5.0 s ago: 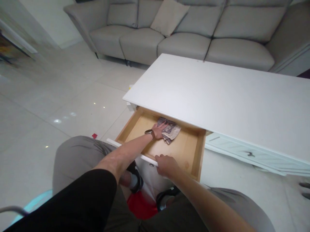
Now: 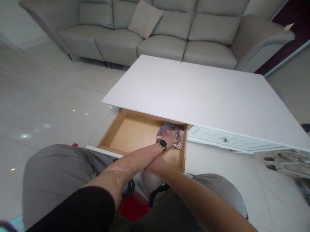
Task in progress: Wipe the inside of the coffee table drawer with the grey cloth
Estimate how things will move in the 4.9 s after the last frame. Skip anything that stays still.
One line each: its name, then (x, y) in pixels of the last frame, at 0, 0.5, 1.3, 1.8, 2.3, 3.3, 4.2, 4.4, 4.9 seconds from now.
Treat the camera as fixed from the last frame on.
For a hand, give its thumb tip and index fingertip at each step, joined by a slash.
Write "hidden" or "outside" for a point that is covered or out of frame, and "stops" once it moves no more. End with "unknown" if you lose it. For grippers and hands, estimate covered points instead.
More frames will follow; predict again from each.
grey patterned cloth: (170, 135) (167, 140) (130, 129) (128, 135) (131, 137) (137, 142) (163, 147) (152, 141) (130, 130)
left hand: (174, 145)/(179, 141) (169, 152)/(176, 147) (131, 141)/(136, 132) (128, 143)/(131, 139) unknown

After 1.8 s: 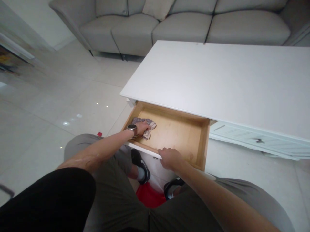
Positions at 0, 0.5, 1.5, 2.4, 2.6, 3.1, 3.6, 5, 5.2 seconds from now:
grey patterned cloth: (144, 127) (147, 129) (152, 135) (179, 142) (167, 135) (145, 123) (182, 133) (149, 117) (154, 120)
right hand: (162, 158)/(160, 154) (163, 157)/(161, 154) (152, 192)/(152, 193) (197, 137)/(194, 135) (205, 134)/(207, 127) (204, 135)/(202, 130) (203, 134)/(202, 131) stops

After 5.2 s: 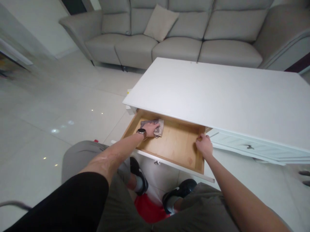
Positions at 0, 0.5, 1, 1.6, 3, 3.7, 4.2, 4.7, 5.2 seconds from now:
grey patterned cloth: (153, 127) (135, 121) (139, 117) (139, 117) hidden (138, 118) (136, 121) (132, 127) (133, 126)
left hand: (156, 135)/(159, 126) (134, 129)/(137, 117) (139, 123)/(141, 111) (140, 125)/(142, 111) unknown

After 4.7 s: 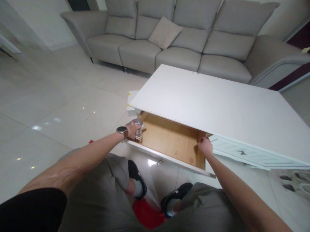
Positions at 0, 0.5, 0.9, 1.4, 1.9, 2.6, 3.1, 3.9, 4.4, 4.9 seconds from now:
grey patterned cloth: (137, 130) (138, 128) (138, 128) (138, 128) (136, 132) (133, 135) (133, 135) (142, 121) (139, 126) (159, 130)
left hand: (134, 142)/(139, 131) (134, 138)/(139, 128) (135, 138)/(140, 128) (135, 139)/(139, 129) (136, 142)/(137, 132) (133, 146)/(135, 136) (132, 145)/(135, 136) (142, 130)/(143, 122) (136, 135)/(140, 127) (151, 132)/(158, 124)
right hand: (201, 143)/(199, 140) (200, 142)/(200, 139) (201, 142)/(201, 140) (201, 142)/(201, 141) (202, 144)/(200, 141) (201, 148)/(200, 145) stops

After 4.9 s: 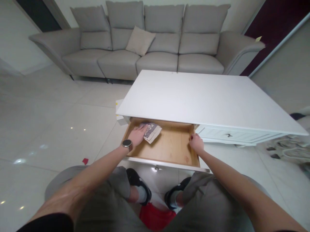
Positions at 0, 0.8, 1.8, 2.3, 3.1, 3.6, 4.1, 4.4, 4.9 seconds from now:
grey patterned cloth: (150, 131) (140, 125) (188, 141) (187, 159) (182, 146) (183, 152) (145, 145) (126, 140) (147, 139)
left hand: (142, 135)/(148, 126) (141, 123)/(139, 123) (189, 147)/(192, 138) (180, 160)/(180, 160) (173, 146)/(183, 145) (184, 157)/(186, 157) (145, 153)/(144, 154) (129, 152)/(127, 155) (140, 137)/(149, 141)

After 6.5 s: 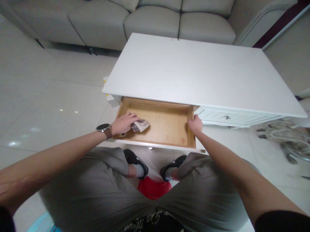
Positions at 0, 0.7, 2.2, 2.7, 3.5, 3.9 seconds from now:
grey patterned cloth: (137, 125) (161, 117) (140, 113) (173, 121) (139, 115) (139, 115)
left hand: (132, 124)/(141, 122) (163, 128)/(167, 115) (150, 123)/(145, 110) (179, 135)/(181, 121) (145, 127)/(144, 114) (145, 129)/(144, 115)

